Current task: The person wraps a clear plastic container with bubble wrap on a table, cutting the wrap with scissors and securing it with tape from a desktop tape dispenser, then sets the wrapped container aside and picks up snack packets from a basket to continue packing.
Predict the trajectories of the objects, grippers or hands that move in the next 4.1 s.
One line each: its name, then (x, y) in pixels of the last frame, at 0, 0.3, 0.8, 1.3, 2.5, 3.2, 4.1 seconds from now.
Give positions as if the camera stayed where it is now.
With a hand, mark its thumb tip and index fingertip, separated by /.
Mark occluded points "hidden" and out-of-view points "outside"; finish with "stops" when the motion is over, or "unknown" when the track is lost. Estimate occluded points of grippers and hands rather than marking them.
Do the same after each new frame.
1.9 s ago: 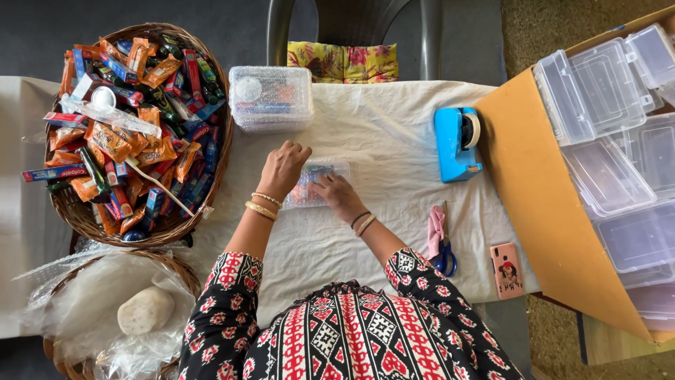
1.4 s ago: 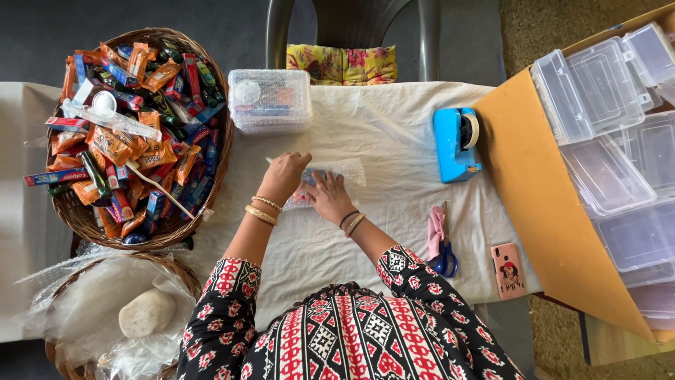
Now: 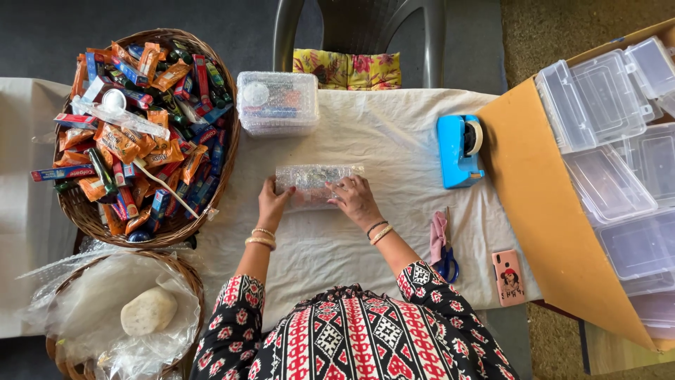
left hand: (294, 187)/(278, 177) (294, 178)/(285, 175) (308, 212)/(314, 176) (310, 213)/(310, 194) (308, 194)/(313, 187) (311, 198)/(316, 189) (311, 201)/(320, 185)
right hand: (330, 201)/(326, 183) (338, 194)/(331, 188) (331, 207)/(329, 192) (338, 206)/(337, 195) (317, 204)/(316, 194) (346, 189)/(347, 173) (348, 195)/(343, 186)

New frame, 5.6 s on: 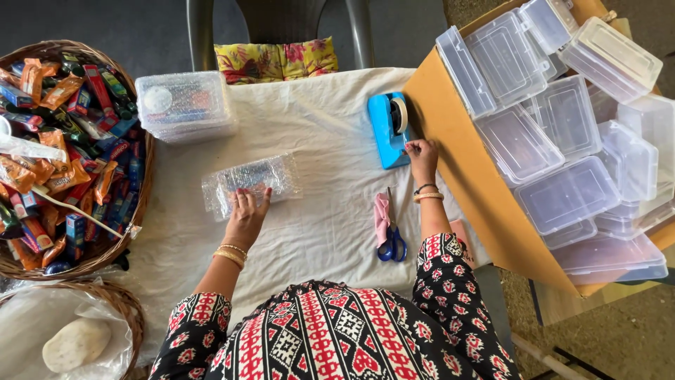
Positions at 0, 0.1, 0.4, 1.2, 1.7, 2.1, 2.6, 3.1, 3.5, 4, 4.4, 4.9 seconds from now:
clear plastic container in bubble wrap: (251, 186) (251, 186) (251, 186) (255, 189) (255, 187) (257, 188) (258, 187) (262, 188) (259, 187) (266, 186) (266, 185) (258, 181)
left hand: (253, 208)/(268, 187) (253, 208)/(268, 187) (253, 209)/(268, 187) (259, 207)/(271, 187) (262, 206)/(273, 186) (262, 207)/(273, 187) (262, 209)/(273, 188) (262, 209)/(274, 189) (262, 210)/(272, 189) (248, 216)/(254, 190) (243, 215)/(249, 195) (235, 212)/(241, 194)
right hand: (408, 142)/(410, 143) (407, 145)/(410, 145) (414, 151)/(415, 152) (396, 171)/(397, 172) (289, 189)/(292, 192) (284, 189)/(291, 192) (291, 192)/(305, 183) (302, 198)/(302, 184) (285, 186)/(302, 177) (295, 184)/(306, 175) (372, 163)/(379, 159) (414, 142)/(415, 140)

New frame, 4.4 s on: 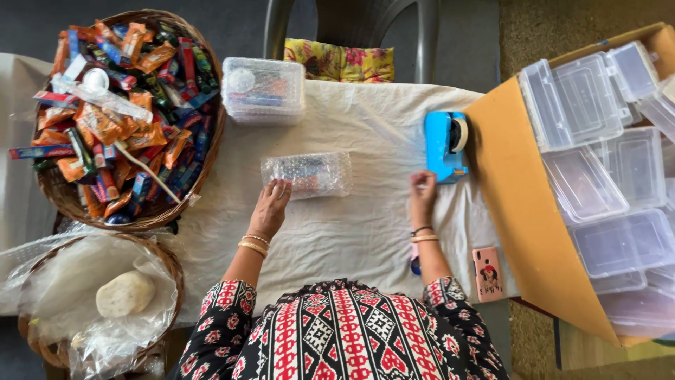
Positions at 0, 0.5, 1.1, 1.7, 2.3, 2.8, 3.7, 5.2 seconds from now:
clear plastic container in bubble wrap: (307, 176) (300, 171) (298, 172) (301, 175) (303, 177) (301, 179) (304, 176) (327, 166)
left hand: (279, 201)/(289, 183) (273, 197)/(282, 180) (273, 197)/(281, 183) (275, 200)/(284, 184) (277, 203)/(285, 185) (277, 204)/(284, 185) (277, 204)/(285, 185) (327, 180)/(307, 153)
right hand: (412, 176)/(419, 173) (455, 164)/(456, 162) (449, 165)/(453, 165) (450, 176)/(452, 177) (304, 190)/(307, 190) (291, 186)/(297, 181) (298, 192)/(304, 177) (337, 185)/(342, 155)

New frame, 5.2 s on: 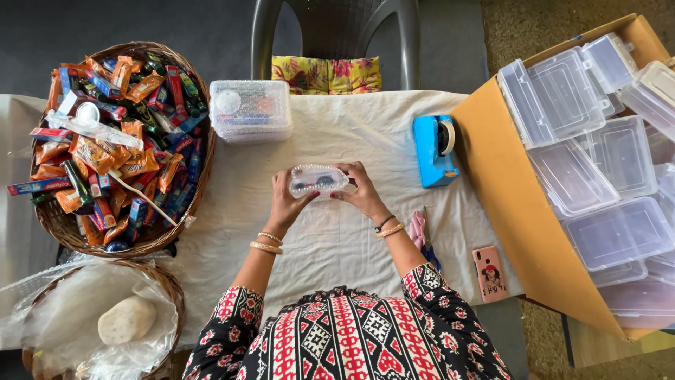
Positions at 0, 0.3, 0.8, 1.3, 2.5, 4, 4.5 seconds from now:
left hand: (320, 194)/(298, 169) (318, 185)/(302, 175) (321, 181)/(312, 163) (324, 175)/(315, 148) (322, 176)/(315, 158) (317, 178)/(297, 168) (317, 175)/(301, 172)
right hand: (330, 198)/(332, 168) (328, 189)/(333, 167) (335, 173)/(340, 169) (334, 168)/(342, 162) (336, 171)/(338, 169) (328, 174)/(326, 161) (325, 177)/(328, 164)

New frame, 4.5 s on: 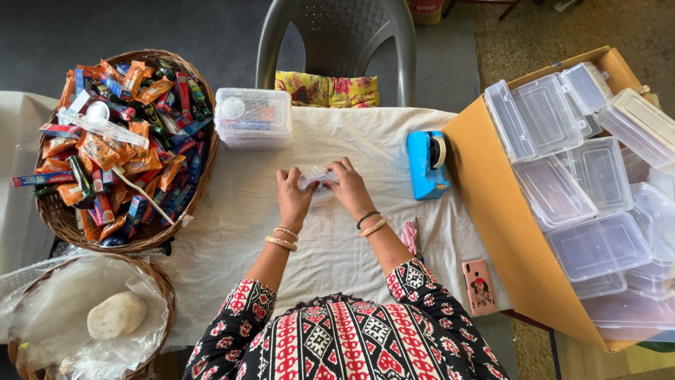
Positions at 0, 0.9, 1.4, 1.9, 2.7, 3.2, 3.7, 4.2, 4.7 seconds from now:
left hand: (316, 181)/(300, 178) (310, 190)/(308, 183) (309, 187)/(306, 177) (305, 181)/(300, 162) (303, 190)/(305, 177) (307, 200)/(310, 191) (308, 204)/(311, 188) (304, 205)/(312, 193) (308, 206)/(328, 186)
right hand: (323, 184)/(328, 171) (324, 183)/(331, 173) (338, 177)/(329, 165) (323, 176)/(320, 168) (332, 180)/(328, 173) (340, 193)/(334, 184) (343, 198)/(332, 186) (348, 186)/(345, 171) (334, 177)/(338, 173)

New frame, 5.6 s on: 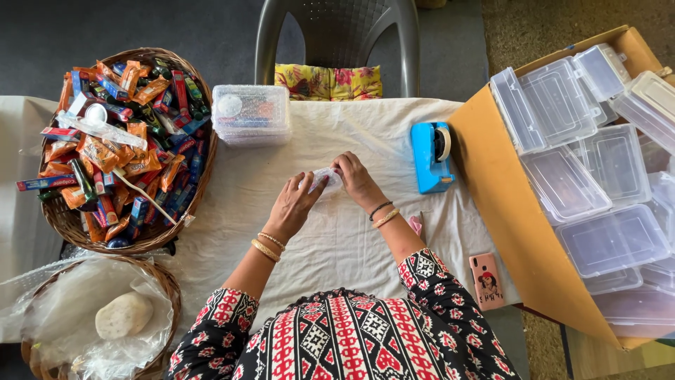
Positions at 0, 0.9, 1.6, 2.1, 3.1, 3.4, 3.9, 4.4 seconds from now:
clear plastic container in bubble wrap: (322, 179) (318, 178) (318, 178) (310, 178) (308, 178) (307, 177) (310, 179) (312, 180)
right hand: (335, 169)/(335, 165) (333, 178)/(330, 175) (334, 187)/(327, 181) (326, 182)/(329, 171) (431, 167)/(434, 168) (441, 166)/(443, 167) (435, 181)/(436, 184) (344, 175)/(345, 176)

